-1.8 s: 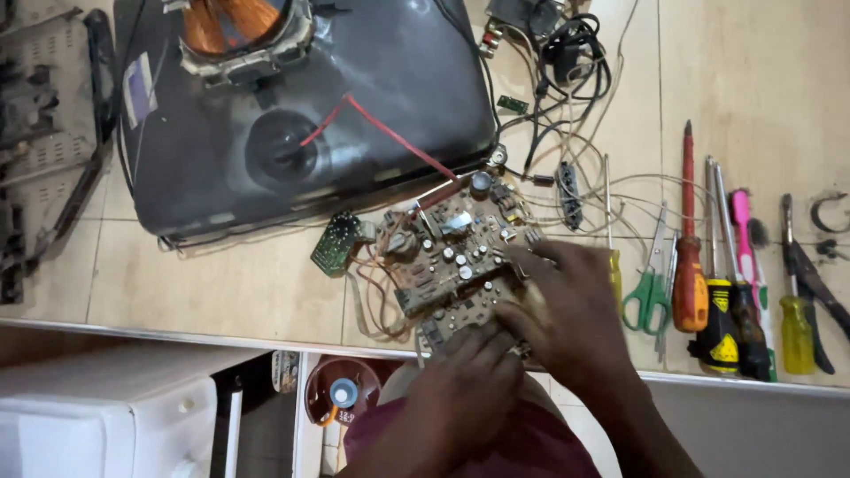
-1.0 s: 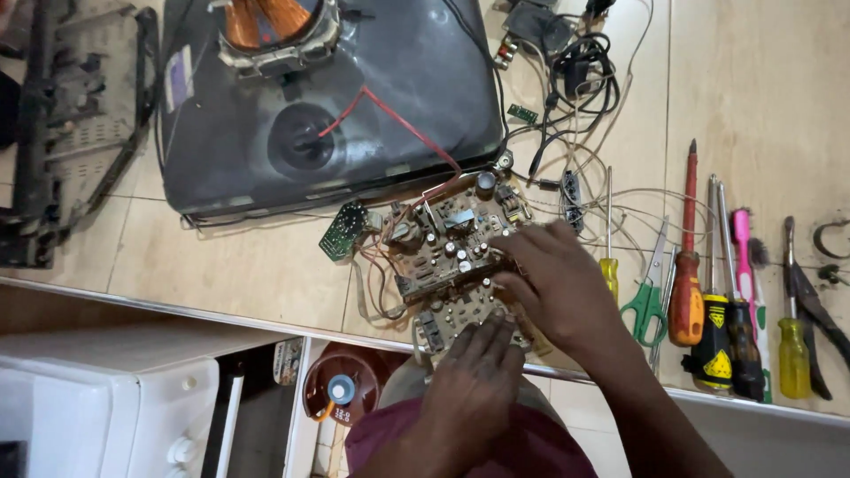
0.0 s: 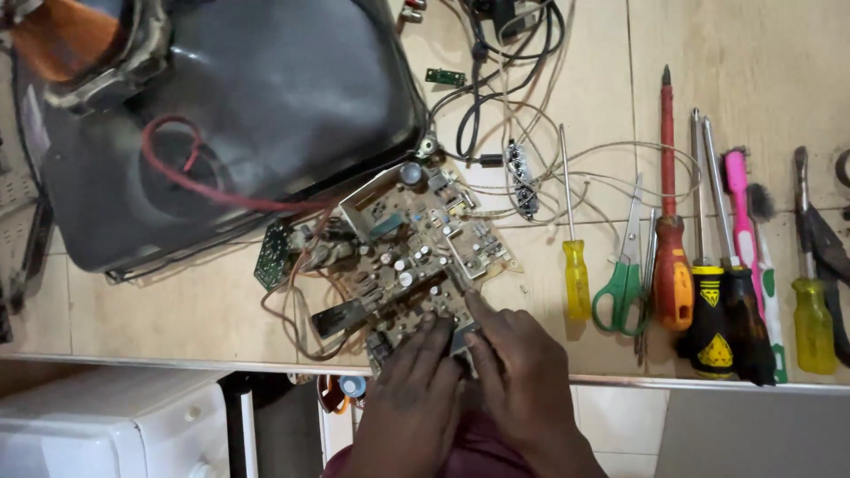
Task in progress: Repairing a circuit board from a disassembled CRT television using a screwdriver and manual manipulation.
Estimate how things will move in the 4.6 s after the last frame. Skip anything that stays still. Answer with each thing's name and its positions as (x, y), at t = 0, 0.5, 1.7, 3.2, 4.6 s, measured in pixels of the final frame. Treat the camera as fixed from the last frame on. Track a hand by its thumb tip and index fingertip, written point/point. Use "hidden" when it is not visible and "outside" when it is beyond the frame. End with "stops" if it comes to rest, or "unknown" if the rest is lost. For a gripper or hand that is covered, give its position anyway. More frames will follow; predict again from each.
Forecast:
large brown circuit board: (412, 272) (414, 268) (438, 273) (417, 273) (408, 275)
left hand: (459, 383)/(455, 371) (467, 376)/(453, 379) (443, 359)/(448, 352) (431, 414)/(430, 407) (414, 441)/(419, 422)
right hand: (469, 338)/(468, 290) (476, 337)/(481, 288) (484, 338)/(487, 294) (524, 298)/(533, 288) (441, 407)/(440, 406)

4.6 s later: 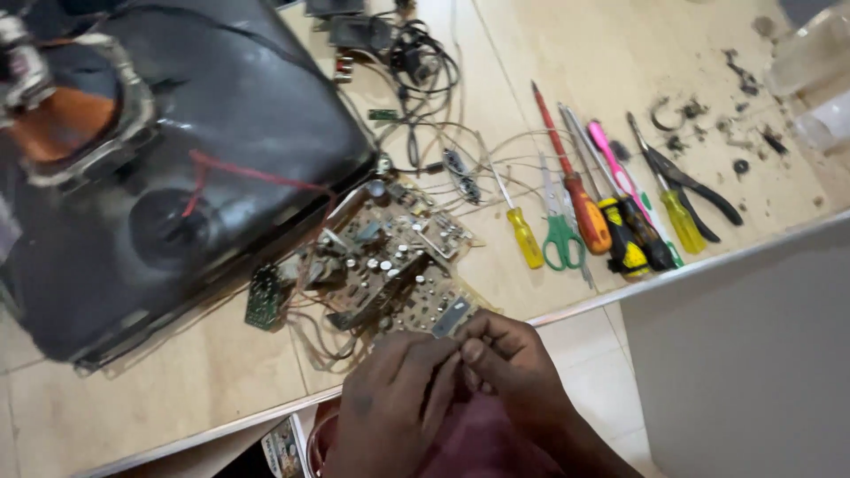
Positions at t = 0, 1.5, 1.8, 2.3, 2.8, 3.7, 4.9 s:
large brown circuit board: (398, 272) (392, 275) (392, 275) (401, 283) (410, 282) (401, 292) (399, 296)
left hand: (455, 360)/(454, 346) (508, 261)/(515, 237) (529, 264)/(519, 271) (469, 369)/(378, 376) (447, 390)/(418, 359) (425, 404)/(387, 370) (197, 362)/(155, 316)
right hand: (464, 346)/(460, 355) (640, 317)/(628, 308) (692, 275)/(680, 268) (653, 255)/(639, 250) (586, 293)/(574, 286) (562, 329)/(548, 322) (499, 316)/(487, 306)

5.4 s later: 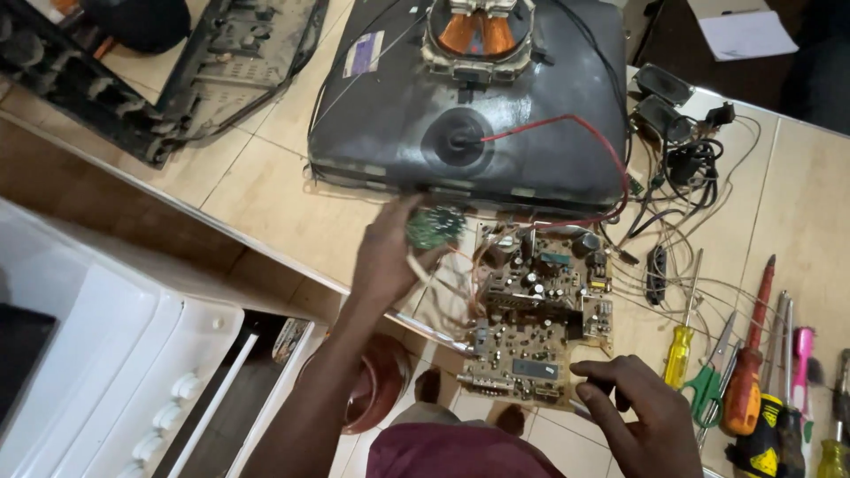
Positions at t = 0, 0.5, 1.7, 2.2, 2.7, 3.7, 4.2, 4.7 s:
large brown circuit board: (538, 316) (538, 316) (538, 316) (538, 316) (538, 316) (528, 310) (526, 306) (571, 326)
small green circuit board: (433, 227) (391, 49) hidden hidden (554, 128) stops
green and white toothbrush: (809, 422) (809, 422) (809, 422) (809, 422) (809, 422) (809, 422) (815, 413) (762, 412)
left hand: (448, 246)/(419, 194) (428, 104)/(366, 2) unknown
right hand: (582, 383)/(574, 371) (584, 382)/(574, 368) (606, 440)/(592, 425) (608, 449)/(596, 432) (614, 451)/(604, 438) (733, 461)/(729, 447) (832, 409)/(828, 417) (715, 433)/(729, 393)

